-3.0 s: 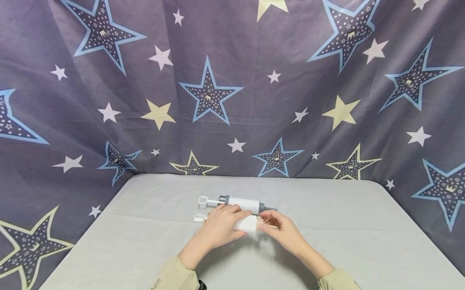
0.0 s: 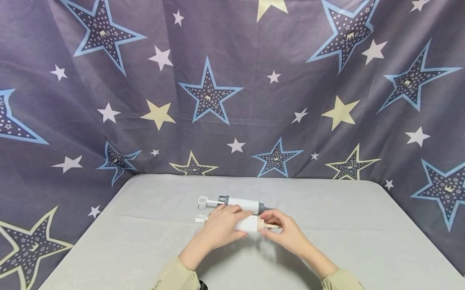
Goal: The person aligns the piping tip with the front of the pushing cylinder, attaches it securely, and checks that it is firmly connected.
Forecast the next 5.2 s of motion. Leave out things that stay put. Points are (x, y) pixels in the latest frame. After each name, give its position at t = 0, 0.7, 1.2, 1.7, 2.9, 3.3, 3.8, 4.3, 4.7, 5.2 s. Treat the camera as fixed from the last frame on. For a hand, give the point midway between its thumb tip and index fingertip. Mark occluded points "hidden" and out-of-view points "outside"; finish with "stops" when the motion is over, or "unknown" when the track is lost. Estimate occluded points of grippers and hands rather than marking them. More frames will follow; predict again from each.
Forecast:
white piping cylinder with beige collar: (238, 222) (238, 222) (238, 223) (237, 223) (238, 223) (238, 226) (238, 227) (238, 229) (239, 230) (240, 232)
right hand: (255, 223) (257, 221) (257, 221) (254, 224) (256, 226) (256, 226) (256, 227) (256, 228) (257, 228) (257, 233)

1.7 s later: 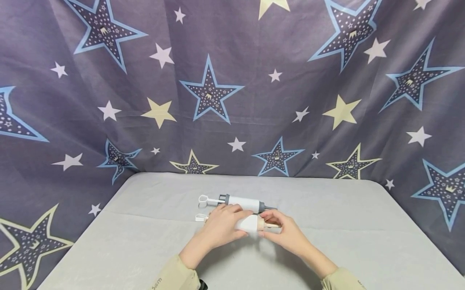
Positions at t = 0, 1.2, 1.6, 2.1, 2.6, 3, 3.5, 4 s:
white piping cylinder with beige collar: (238, 222) (239, 222) (239, 225) (239, 226) (239, 228) (240, 229) (240, 231) hidden

